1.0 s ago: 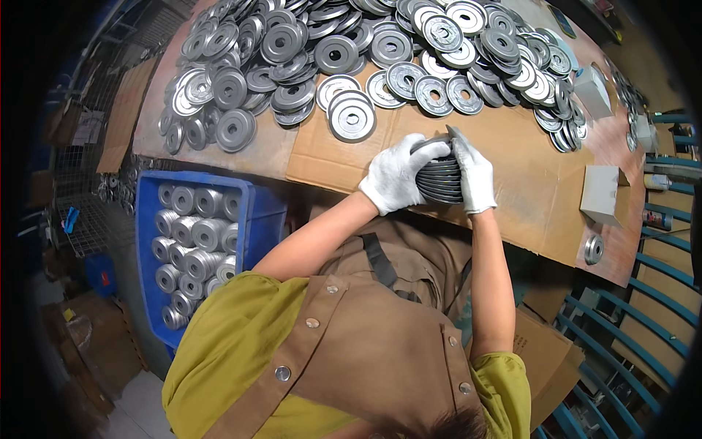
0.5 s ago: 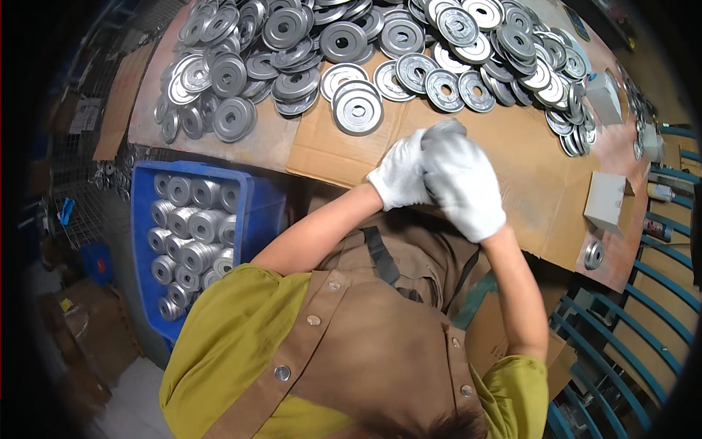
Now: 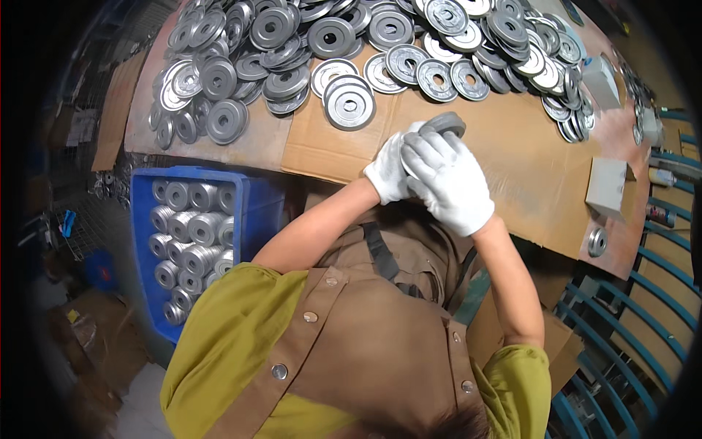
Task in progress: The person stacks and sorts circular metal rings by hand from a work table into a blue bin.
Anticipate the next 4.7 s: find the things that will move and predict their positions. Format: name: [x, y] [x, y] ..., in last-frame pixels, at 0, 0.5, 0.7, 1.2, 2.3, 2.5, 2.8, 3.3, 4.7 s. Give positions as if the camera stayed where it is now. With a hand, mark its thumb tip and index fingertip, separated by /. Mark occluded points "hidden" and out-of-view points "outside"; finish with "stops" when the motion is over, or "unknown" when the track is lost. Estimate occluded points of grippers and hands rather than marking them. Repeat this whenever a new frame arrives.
stack of gray metal rings: [434, 154] [467, 166] [479, 167] [442, 165] [448, 169] [445, 169] [442, 170] [445, 171] [487, 172]
left hand: [444, 181]/[446, 147] [460, 184]/[477, 127] [472, 187]/[481, 125] [440, 185]/[441, 131] [447, 185]/[444, 136] [444, 186]/[448, 140] [441, 177]/[441, 135] [440, 181]/[440, 146] [478, 190]/[492, 125]
right hand: [431, 177]/[421, 149] [506, 161]/[501, 145] [512, 158]/[504, 143] [479, 162]/[477, 141] [479, 153]/[471, 135] [459, 128]/[454, 116] [460, 131]/[453, 118] [480, 150]/[477, 131] [521, 162]/[507, 145]

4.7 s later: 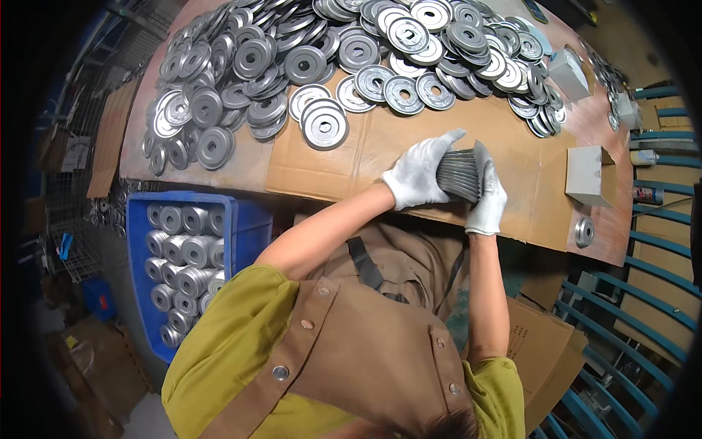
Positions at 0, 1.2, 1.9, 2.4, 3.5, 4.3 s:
stack of gray metal rings: [460, 175] [412, 166] [396, 171] [442, 162] [435, 174] [417, 175]
left hand: [453, 193]/[458, 128] [422, 179]/[411, 146] [413, 180]/[407, 147] [436, 184]/[432, 122] [431, 182]/[426, 146] [424, 191]/[420, 150]
right hand: [492, 161]/[478, 147] [425, 199]/[423, 174] [395, 164]/[399, 134] [472, 142]/[460, 134] [445, 148]/[441, 135] [431, 192]/[428, 165]

